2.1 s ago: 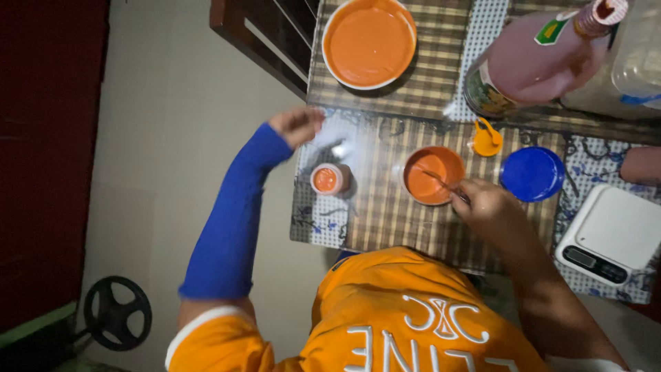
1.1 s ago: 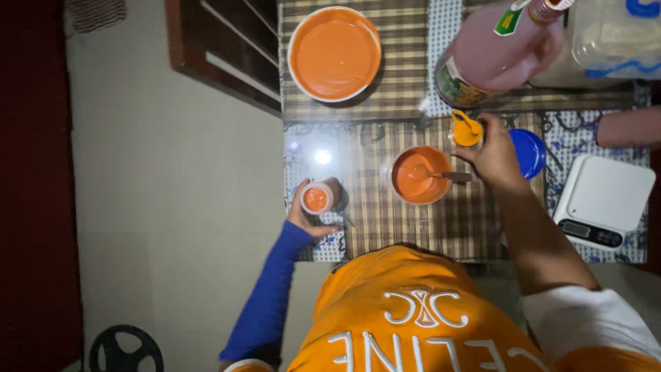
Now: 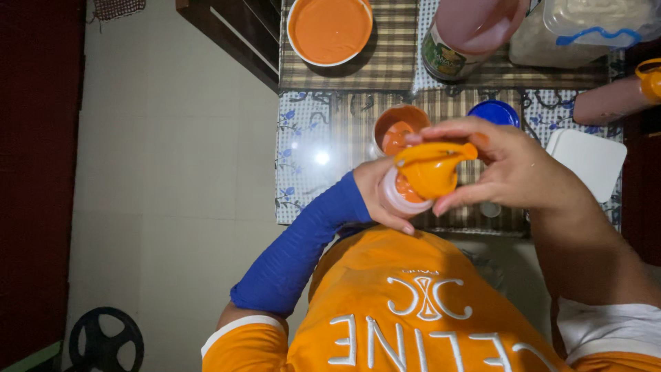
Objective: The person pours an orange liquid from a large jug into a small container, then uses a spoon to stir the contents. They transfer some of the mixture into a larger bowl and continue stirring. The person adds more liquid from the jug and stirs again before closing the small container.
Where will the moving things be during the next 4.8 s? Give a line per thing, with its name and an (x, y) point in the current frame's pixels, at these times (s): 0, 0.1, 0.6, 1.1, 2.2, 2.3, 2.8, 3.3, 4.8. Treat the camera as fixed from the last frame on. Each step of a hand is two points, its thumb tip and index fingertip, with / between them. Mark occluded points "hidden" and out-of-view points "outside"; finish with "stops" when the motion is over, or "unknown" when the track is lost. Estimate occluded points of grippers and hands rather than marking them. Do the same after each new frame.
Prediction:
translucent squeeze bottle: (405, 192) (404, 200) (420, 211) (428, 179) (389, 119) (397, 161) (441, 257) (526, 181) (552, 96)
orange squeeze bottle cap: (431, 172) (429, 187) (439, 201) (454, 165) (384, 62) (398, 95) (461, 220) (585, 169) (594, 78)
left hand: (409, 232)/(428, 166) (411, 242)/(435, 172) (430, 251)/(447, 176) (454, 204)/(445, 131) (407, 136)/(396, 73) (396, 181)/(426, 121) (421, 269)/(495, 223) (469, 220)/(495, 146) (313, 74)/(298, 65)
right hand: (443, 212)/(425, 132) (445, 229)/(417, 147) (439, 259)/(417, 136) (429, 212)/(480, 92) (529, 251)/(500, 139) (645, 196)/(604, 61) (545, 288)/(471, 112) (565, 208)/outside (457, 157)/(466, 129)

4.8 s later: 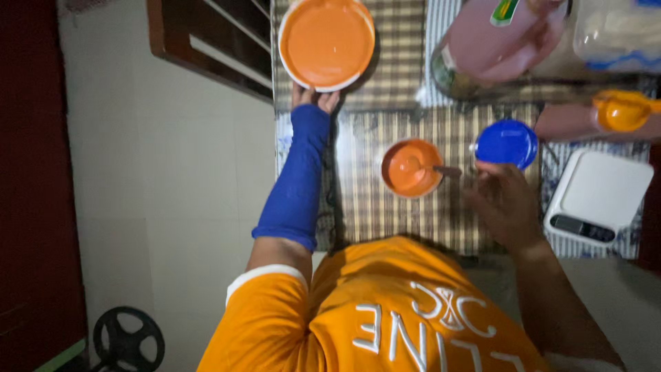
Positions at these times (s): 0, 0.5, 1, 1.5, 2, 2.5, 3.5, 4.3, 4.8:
long metal spoon: (434, 168) (431, 165) (410, 176) (428, 176) (477, 156) (439, 124) (443, 147) (448, 165) (455, 180)
large white bowl of orange sauce: (326, 41) (326, 40) (325, 46) (318, 86) (329, 119) (370, 144) (377, 141) (378, 136) (374, 130)
left hand: (312, 88)/(297, 77) (317, 83)/(303, 66) (320, 94)/(310, 74) (311, 133)/(302, 109) (305, 174)/(299, 136) (332, 196)/(322, 149) (339, 192)/(324, 139) (342, 189)/(326, 136) (340, 186)/(323, 132)
right hand: (467, 192)/(477, 164) (448, 170)/(461, 158) (418, 187)/(418, 183) (455, 192)/(452, 178) (548, 166)/(537, 163) (473, 135)/(466, 127) (467, 163)/(461, 150) (479, 182)/(471, 168) (497, 198)/(490, 182)

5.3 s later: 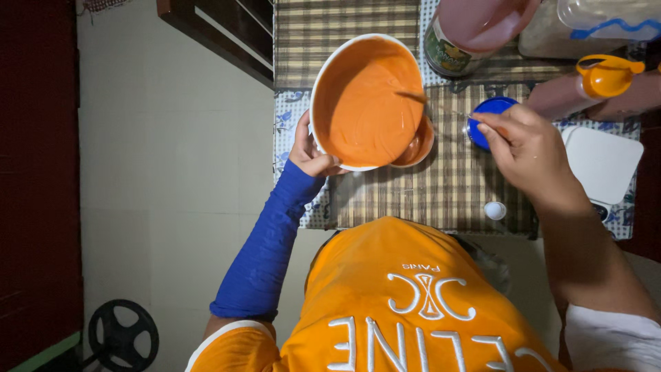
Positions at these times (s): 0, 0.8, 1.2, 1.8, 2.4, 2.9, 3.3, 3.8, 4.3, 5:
long metal spoon: (444, 109) (440, 153) (454, 148) (445, 111) (459, 151) (476, 117) (469, 124) (451, 144) (444, 146) (420, 162)
large white bowl of orange sauce: (367, 101) (366, 89) (366, 95) (375, 102) (357, 95) (350, 105) (351, 102) (360, 83) (348, 74) (322, 71)
left hand: (333, 160)/(313, 108) (334, 149)/(312, 97) (333, 154)/(311, 101) (336, 159)/(319, 105) (322, 155)/(313, 110) (306, 157)/(322, 128) (308, 151)/(322, 125) (328, 136)/(328, 101) (321, 124)/(328, 104) (311, 112)/(311, 97)
right hand: (483, 130)/(476, 117) (492, 169)/(483, 158) (501, 162)/(494, 151) (482, 126)/(475, 114) (492, 168)/(488, 158) (516, 129)/(510, 120) (508, 136)/(504, 126) (490, 156)/(483, 146) (471, 160)/(466, 149) (533, 30)/(557, 6)

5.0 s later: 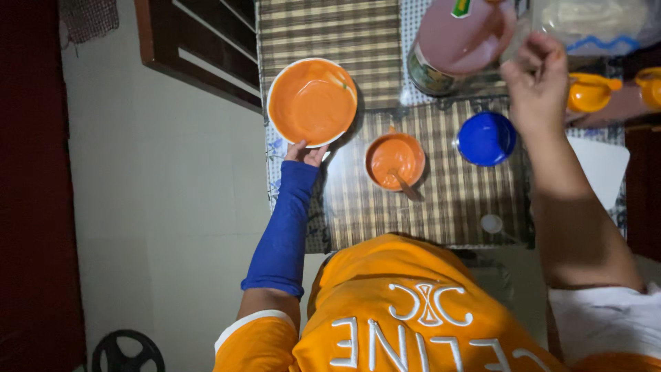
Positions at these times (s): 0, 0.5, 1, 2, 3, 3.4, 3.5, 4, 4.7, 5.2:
large banana ketchup jug: (461, 43) (474, 48) (535, 213) (518, 271) (522, 271) (516, 270) (510, 268) (490, 232) (519, 111) (470, 65)
left hand: (303, 142)/(302, 127) (308, 146)/(307, 134) (479, 254)/(491, 184) (478, 309)/(475, 269) (484, 297)/(483, 289) (474, 304)/(475, 294) (471, 299)/(473, 281) (469, 260)/(458, 192) (482, 172)/(478, 61) (438, 113)/(443, 18)
right hand: (509, 65)/(529, 43) (570, 16)/outside (587, 108)/(536, 113) (496, 199)/(489, 185) (500, 198)/(515, 174) (511, 200)/(518, 175) (516, 202)/(518, 174) (567, 213)/(537, 159) outside/(584, 39) (556, 29)/(524, 10)

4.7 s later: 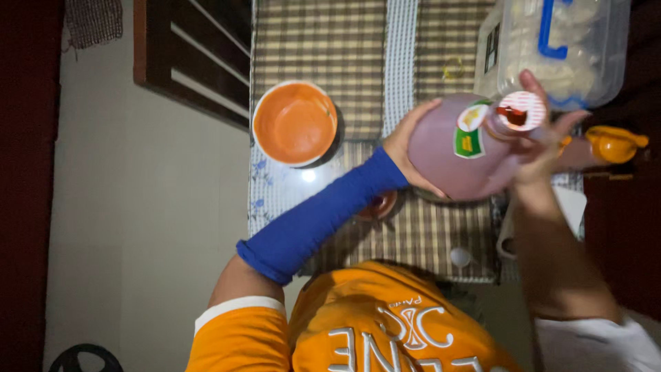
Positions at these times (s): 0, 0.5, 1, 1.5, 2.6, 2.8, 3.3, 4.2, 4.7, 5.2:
long metal spoon: (375, 215) (375, 215) (375, 215) (381, 208) (374, 207) (375, 183) (380, 190) (368, 194) (384, 177) (369, 208)
large banana ketchup jug: (473, 145) (436, 98) (429, 110) stops
small round container of orange sauce: (378, 205) (378, 205) (378, 205) (376, 191) stops
left hand: (438, 196)/(435, 98) (406, 141)/(412, 58) (340, 167)/(337, 121) (380, 230)/(347, 174) (382, 219)/(356, 174) (383, 219)/(359, 175) stops
right hand: (592, 120)/(529, 88) (507, 77)/(482, 58) (411, 213)/(417, 189) (381, 215)/(382, 207) (367, 207)/(376, 205) (373, 186)/(385, 186) (379, 192)/(387, 192) (371, 193)/(384, 193) (377, 187)/(390, 186) (374, 200)/(388, 199)

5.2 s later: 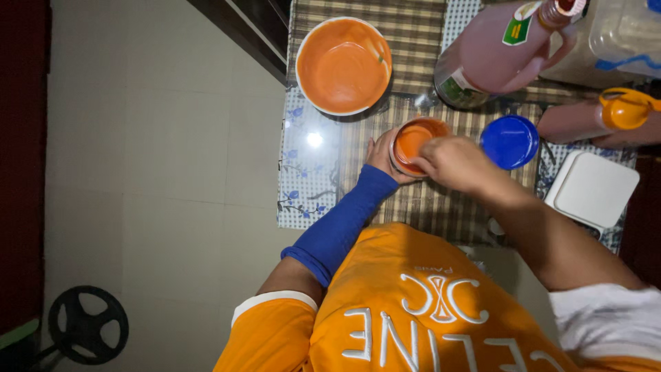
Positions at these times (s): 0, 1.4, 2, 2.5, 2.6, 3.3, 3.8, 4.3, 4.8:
long metal spoon: (412, 160) (418, 156) (423, 134) (438, 135) (433, 143) (434, 127) (416, 153) (428, 126) (414, 150)
left hand: (421, 177)/(396, 127) (421, 176)/(397, 128) (409, 181)/(389, 115) (410, 175)/(405, 118) (410, 175)/(402, 118) (414, 176)/(399, 122) (416, 176)/(400, 123) (419, 174)/(399, 123) (420, 175)/(392, 123)
right hand: (419, 151)/(432, 153) (422, 151)/(433, 149) (435, 143)/(444, 138) (441, 135)/(449, 136) (438, 143)/(452, 146) (430, 135)/(443, 138) (420, 149)/(435, 150) (425, 133)/(444, 134) (419, 146)/(429, 148)

